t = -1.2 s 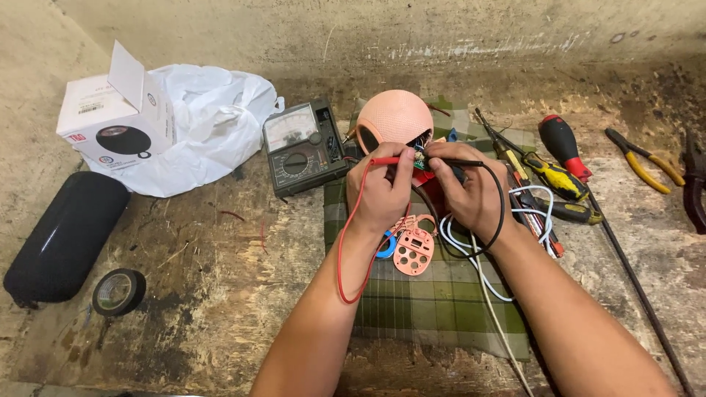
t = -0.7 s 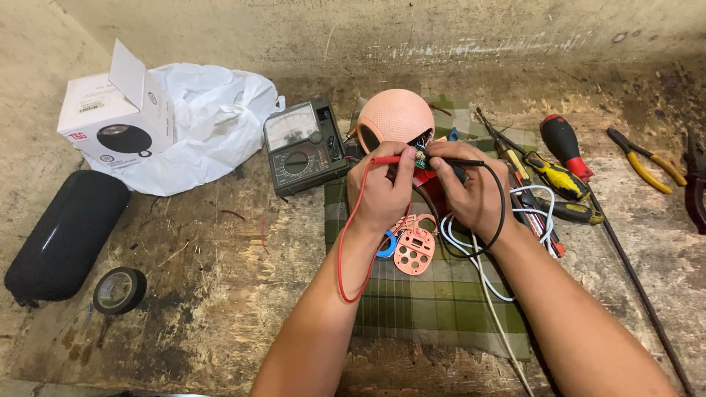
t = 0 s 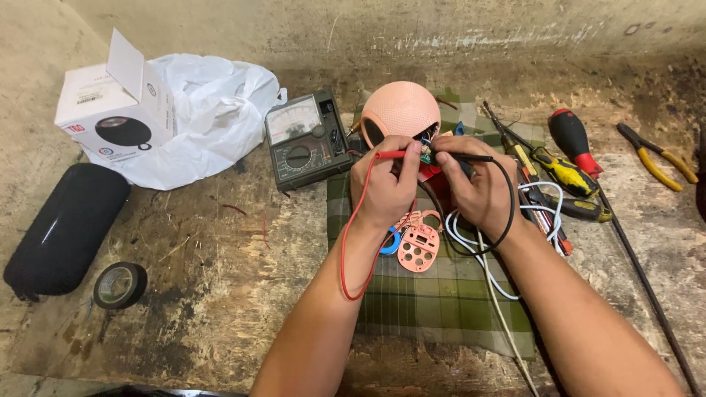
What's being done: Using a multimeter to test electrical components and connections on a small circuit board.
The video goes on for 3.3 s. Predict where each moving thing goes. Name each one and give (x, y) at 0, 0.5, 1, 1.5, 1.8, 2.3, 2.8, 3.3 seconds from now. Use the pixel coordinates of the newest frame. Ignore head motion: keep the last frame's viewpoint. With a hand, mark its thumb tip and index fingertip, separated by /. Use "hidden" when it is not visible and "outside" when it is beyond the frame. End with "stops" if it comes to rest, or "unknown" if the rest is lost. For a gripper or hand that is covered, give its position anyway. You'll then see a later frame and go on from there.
red multimeter probe: (392, 154) (392, 155) (377, 158) (380, 158) (378, 168) (371, 160) (353, 140) (363, 131)
black multimeter probe: (469, 157) (470, 157) (485, 143) (494, 137) (495, 136) (500, 137) (480, 133) (500, 132)
left hand: (417, 143)/(420, 150) (416, 143)/(418, 149) (404, 138)/(410, 142) (405, 139)/(408, 132) (399, 142)/(405, 130) (397, 138)/(398, 120) (390, 127)/(356, 95) (410, 137)/(354, 88)
right hand: (438, 151)/(433, 144) (439, 150)/(434, 144) (463, 133)/(459, 126) (468, 131)/(466, 123) (473, 128)/(467, 122) (472, 129)/(464, 122) (465, 133)/(462, 116) (480, 125)/(471, 120)

